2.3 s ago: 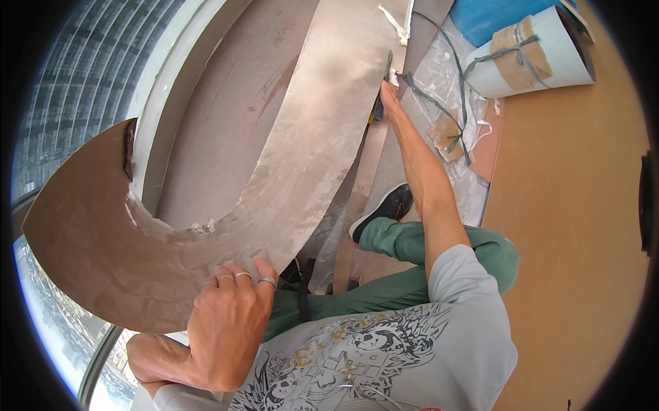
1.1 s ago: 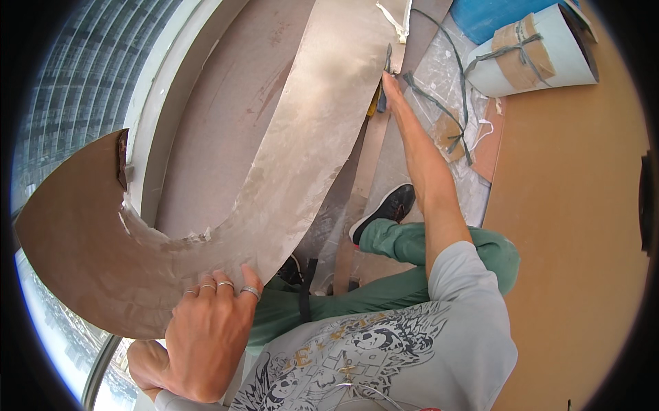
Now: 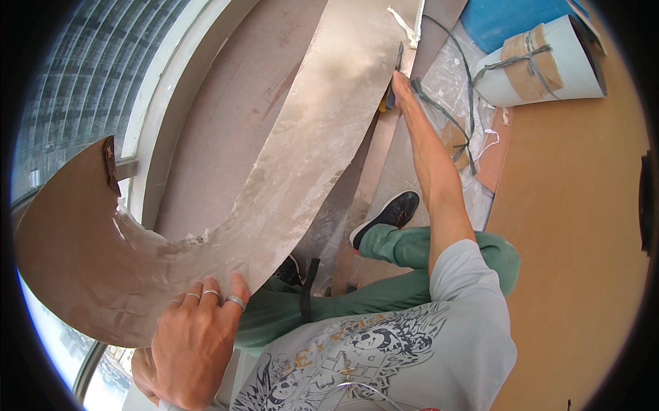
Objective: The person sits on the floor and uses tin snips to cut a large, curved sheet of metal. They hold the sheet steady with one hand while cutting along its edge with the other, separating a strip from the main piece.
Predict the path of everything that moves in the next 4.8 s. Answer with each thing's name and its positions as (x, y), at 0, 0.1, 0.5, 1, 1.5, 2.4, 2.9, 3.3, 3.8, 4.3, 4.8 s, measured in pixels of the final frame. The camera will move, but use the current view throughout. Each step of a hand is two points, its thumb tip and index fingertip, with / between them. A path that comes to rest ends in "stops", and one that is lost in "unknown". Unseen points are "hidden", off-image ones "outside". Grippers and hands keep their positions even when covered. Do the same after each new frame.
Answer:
large curved metal sheet: (276, 200) (274, 202) (275, 200) (276, 197) (295, 173) (313, 148) (308, 147) (297, 123) (313, 124) (319, 125) (325, 121)
left hand: (214, 314)/(233, 282) (213, 318)/(232, 284) (208, 323)/(230, 288) (204, 316)/(232, 285) (194, 280)/(214, 265) (206, 254)/(220, 239) (202, 254)/(214, 236) (202, 255)/(215, 237) (200, 240)/(212, 225) (198, 221)/(203, 221) (172, 180)/(182, 178)
right hand: (387, 68)/(385, 76) (382, 67)/(383, 75) (383, 64)/(382, 72) (389, 61)/(387, 68) (374, 68)/(372, 75) (388, 77)/(384, 81) (385, 77)/(381, 82) (386, 77)/(380, 83) (382, 77)/(377, 80) (386, 79)/(382, 85) (390, 77)/(383, 82)

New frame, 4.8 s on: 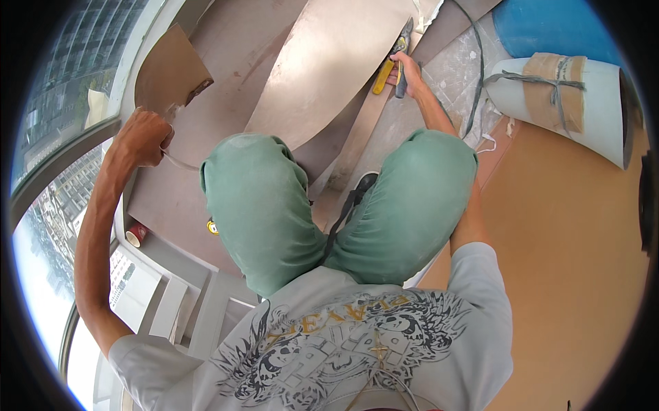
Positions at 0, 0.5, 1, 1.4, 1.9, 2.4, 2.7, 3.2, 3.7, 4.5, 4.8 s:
large curved metal sheet: (309, 92) (310, 80) (321, 66) (321, 72) (325, 57) (324, 56) (333, 44) (329, 49) (344, 26) (329, 42) (329, 45)
left hand: (149, 151)/(157, 149) (168, 176)/(177, 170) (180, 184)/(190, 166) (240, 118)/(233, 104) (336, 116)/(332, 82) (333, 103)/(347, 77) (326, 92)/(343, 73) (327, 100)/(338, 81) (324, 102)/(331, 86) (318, 101)/(331, 84) (322, 102)/(326, 88)

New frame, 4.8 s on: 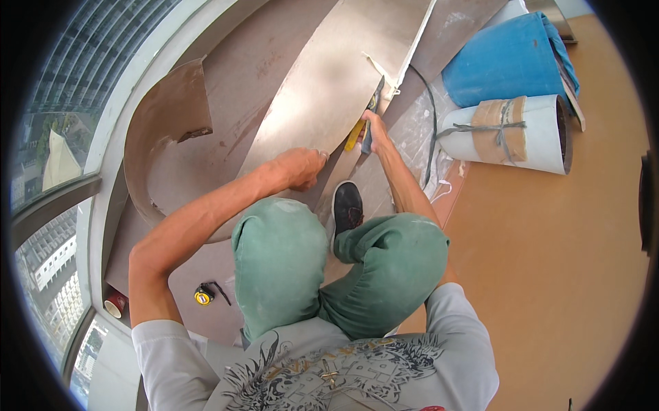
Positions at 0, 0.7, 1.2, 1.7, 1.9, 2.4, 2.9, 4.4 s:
large curved metal sheet: (307, 118) (306, 118) (310, 114) (309, 114) (308, 113) (309, 113) (310, 112) (327, 92)
yellow and grey tin snips: (369, 116) (366, 116) (369, 111) (371, 107) (371, 106) (373, 103) (374, 99) (374, 91)
right hand: (362, 115)/(356, 117) (359, 110)/(353, 115) (362, 106)/(359, 105) (365, 103)/(362, 105) (363, 102)/(362, 106) (367, 97)/(367, 99) (370, 91)/(370, 91) (367, 85)/(362, 86)

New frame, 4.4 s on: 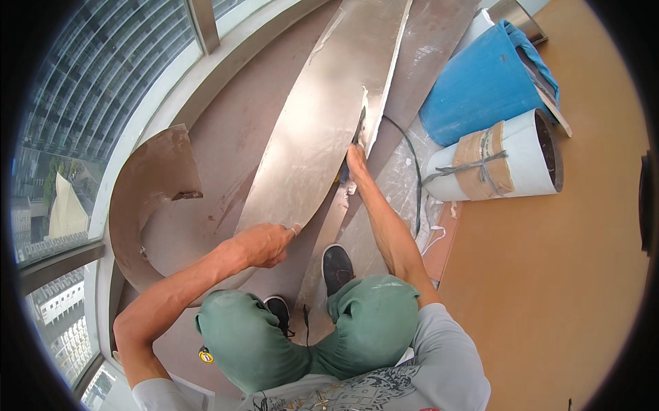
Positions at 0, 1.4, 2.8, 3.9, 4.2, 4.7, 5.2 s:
large curved metal sheet: (302, 159) hidden (306, 155) (302, 155) (320, 126) stops
yellow and grey tin snips: (354, 146) (360, 135) (363, 126) (355, 131) (359, 133) stops
right hand: (346, 141)/(342, 143) (352, 131)/(351, 134) (354, 122)/(351, 125) (349, 127)/(342, 131) (352, 128)/(345, 131) stops

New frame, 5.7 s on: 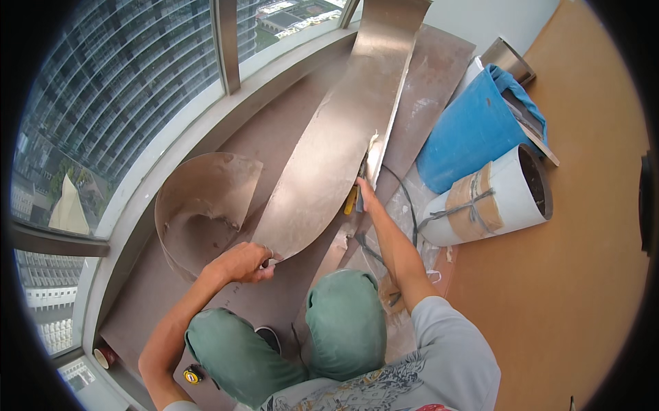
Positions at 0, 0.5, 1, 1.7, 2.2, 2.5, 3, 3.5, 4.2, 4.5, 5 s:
large curved metal sheet: (317, 175) (318, 175) (324, 173) (318, 175) (317, 179) (304, 188) (298, 200) (300, 198) (308, 196) stops
left hand: (266, 270)/(277, 261) (269, 269)/(280, 260) (273, 270)/(281, 259) (268, 271)/(279, 259) (270, 272)/(278, 261) (268, 268)/(276, 257) (287, 265)/(290, 252) (276, 268)/(282, 254) stops
right hand: (354, 178)/(349, 183) (357, 178)/(350, 181) (360, 176)/(356, 180) (355, 177)/(350, 180) (356, 178)/(350, 182) (352, 172)/(345, 178) (366, 168)/(360, 176) (361, 172)/(355, 178) stops

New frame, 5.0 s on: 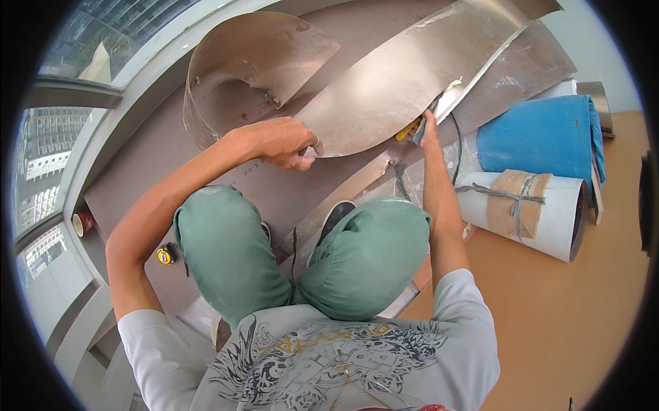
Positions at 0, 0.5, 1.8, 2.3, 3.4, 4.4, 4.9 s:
large curved metal sheet: (376, 98) (377, 97) (347, 118) (346, 122) (310, 125) (298, 144) (331, 138)
yellow and grey tin snips: (420, 121) (419, 120) (404, 151) (419, 215) (412, 204) (412, 213) (410, 213)
left hand: (304, 160)/(315, 151) (305, 160)/(315, 152) (259, 167)/(266, 161) (268, 161)/(277, 157) (238, 168)/(246, 161) (194, 181)/(219, 182) (198, 183)/(220, 180)
right hand: (422, 106)/(411, 110) (420, 108)/(412, 108) (400, 144)/(396, 145) (410, 211)/(427, 220) (383, 171)/(387, 173) (394, 209)/(400, 211) (407, 235)/(421, 235)

